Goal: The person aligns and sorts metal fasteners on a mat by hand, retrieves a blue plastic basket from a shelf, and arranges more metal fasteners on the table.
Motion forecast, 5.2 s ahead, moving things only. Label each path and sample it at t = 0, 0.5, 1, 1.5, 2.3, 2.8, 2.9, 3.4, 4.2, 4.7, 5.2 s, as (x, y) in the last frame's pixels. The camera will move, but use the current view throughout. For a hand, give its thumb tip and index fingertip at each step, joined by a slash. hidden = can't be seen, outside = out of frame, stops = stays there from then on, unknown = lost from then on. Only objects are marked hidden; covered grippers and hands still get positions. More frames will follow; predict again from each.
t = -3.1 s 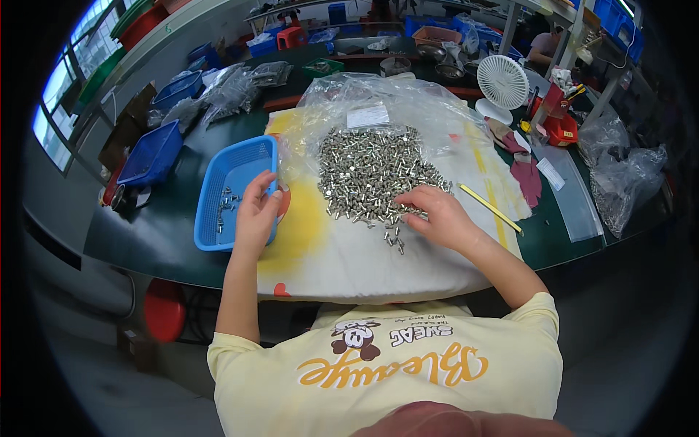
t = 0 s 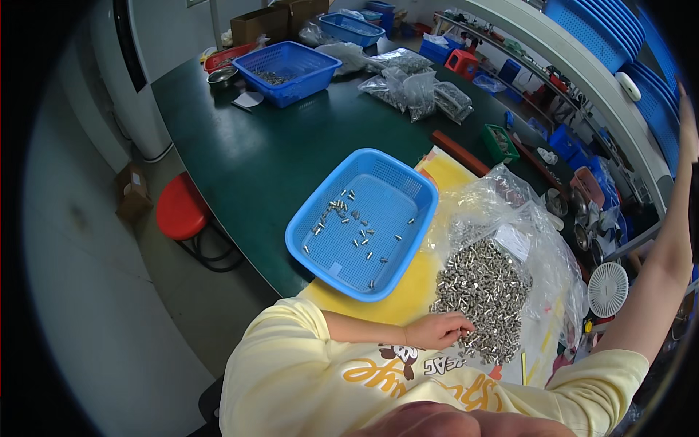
left hand: (456, 335)/(470, 330) (461, 334)/(474, 330) (412, 375)/(434, 367) (364, 397)/(382, 400) unknown

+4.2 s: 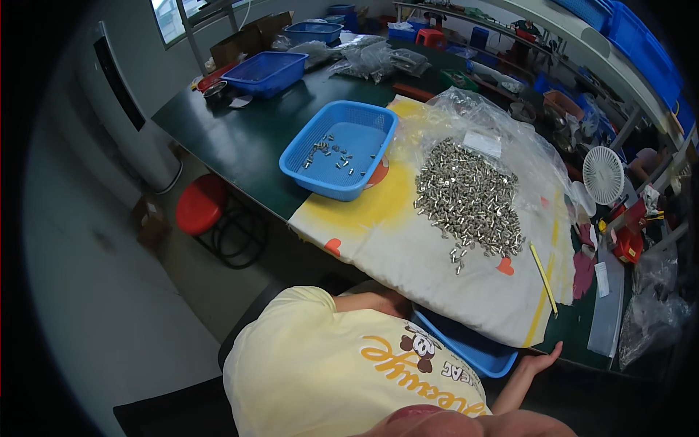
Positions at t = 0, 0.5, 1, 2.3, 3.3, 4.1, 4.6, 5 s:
blue plastic basket: hidden hidden hidden (446, 367) (471, 395) (443, 331) (431, 320) (427, 319)
right hand: (563, 343)/(556, 333) (563, 345)/(557, 334) (556, 347)/(552, 334) (552, 345)/(551, 335) (494, 416)/(500, 404) (501, 338)/(501, 329) (470, 328)/(472, 323) (477, 330)/(478, 316)

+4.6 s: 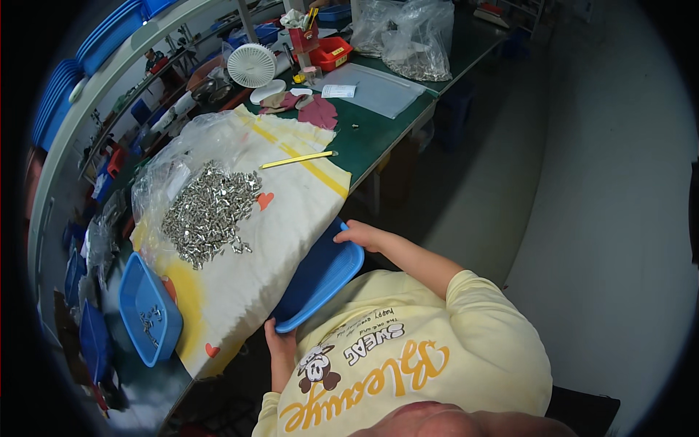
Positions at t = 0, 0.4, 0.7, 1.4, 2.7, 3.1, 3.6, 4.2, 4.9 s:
blue plastic basket: (319, 277) (315, 282) hidden hidden (355, 267) (343, 269) (326, 270) (319, 289) (311, 290)
left hand: (269, 318)/(274, 309) (252, 307)/(261, 296) unknown
right hand: (333, 241)/(333, 236) (332, 237)/(323, 231) (350, 169)/(341, 172) (356, 172)/(346, 174) (398, 246)/(388, 236) (393, 267)/(390, 249) (367, 272)/(368, 251) (344, 267)/(337, 250) (251, 218)/(232, 218)

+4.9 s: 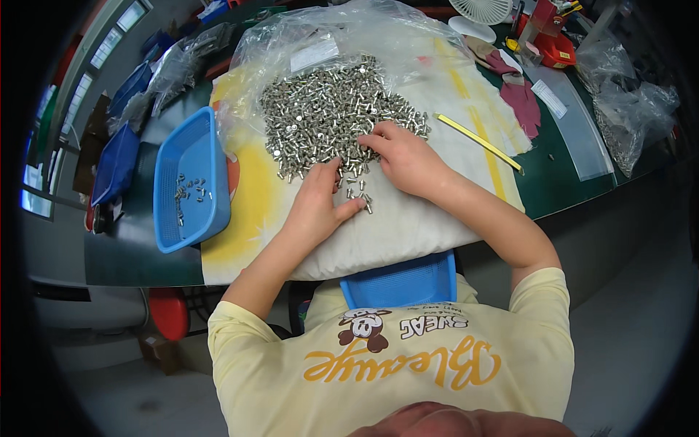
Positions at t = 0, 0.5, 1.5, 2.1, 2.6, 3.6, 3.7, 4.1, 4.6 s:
bunch of silver screws: hidden (381, 196) (381, 222) (386, 226) stops
left hand: (356, 204)/(342, 167) (373, 230)/(366, 189) (375, 235)/(375, 196) (368, 237)/(373, 199) (361, 235)/(371, 197) (373, 239)/(373, 193) stops
right hand: (386, 159)/(364, 143) (409, 212)/(398, 181) (398, 226)/(396, 212) (400, 234)/(403, 217) (393, 233)/(390, 219) (398, 235)/(394, 220) (397, 235)/(394, 220) (403, 231)/(400, 214) (400, 238)/(399, 223)

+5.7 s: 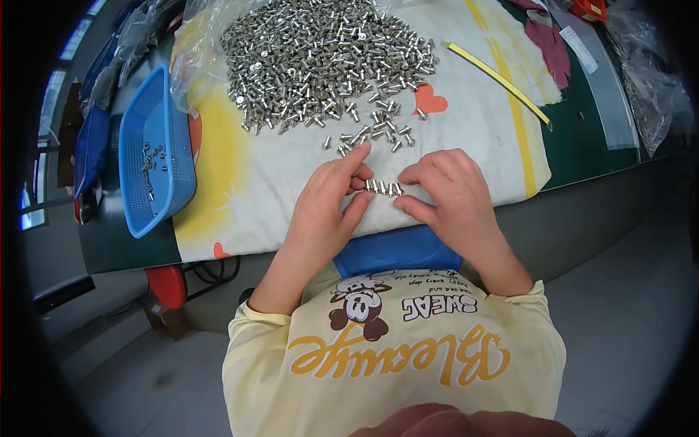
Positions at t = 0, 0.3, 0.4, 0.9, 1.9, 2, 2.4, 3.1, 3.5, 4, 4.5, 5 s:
bunch of silver screws: (383, 188) (384, 189) (383, 188) (376, 188) (382, 188) (380, 189) (382, 196) (386, 206) (404, 266) stops
bunch of silver screws: hidden hidden hidden hidden hidden hidden hidden hidden (372, 136) (379, 178) (375, 182) (374, 182)
left hand: (366, 197)/(368, 144) (365, 198)/(370, 145) (367, 198)/(369, 146) (348, 199)/(352, 147) (360, 196)/(355, 145) (362, 196)/(352, 144) (369, 202)/(349, 143) (377, 216)/(373, 160) (349, 172)/(321, 117) (365, 194)/(367, 149) (362, 198)/(366, 156) (370, 191)/(366, 147)
right hand: (404, 202)/(410, 184) (404, 204)/(405, 184) (402, 205)/(403, 184) (392, 208)/(381, 170) (404, 194)/(390, 165) (402, 195)/(388, 165) (395, 202)/(388, 168) (395, 216)/(395, 199) (407, 170)/(409, 136) (402, 187)/(400, 167) (399, 190)/(408, 179) (391, 193)/(401, 178)

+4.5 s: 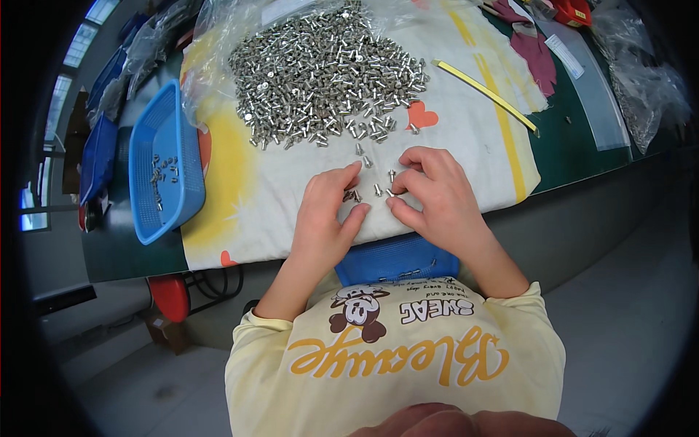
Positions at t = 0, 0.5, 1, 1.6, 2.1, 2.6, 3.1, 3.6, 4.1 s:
left hand: (363, 209)/(366, 170) (369, 202)/(365, 161) (371, 213)/(370, 165) (357, 208)/(356, 176) (360, 211)/(364, 165) (341, 207)/(343, 167) (339, 205)/(349, 168) (356, 204)/(365, 167) (360, 207)/(363, 167)
right hand: (397, 200)/(405, 189) (389, 203)/(398, 189) (392, 207)/(402, 194) (406, 203)/(410, 190) (400, 209)/(407, 195) (398, 217)/(400, 200) (400, 218)/(401, 200) unknown

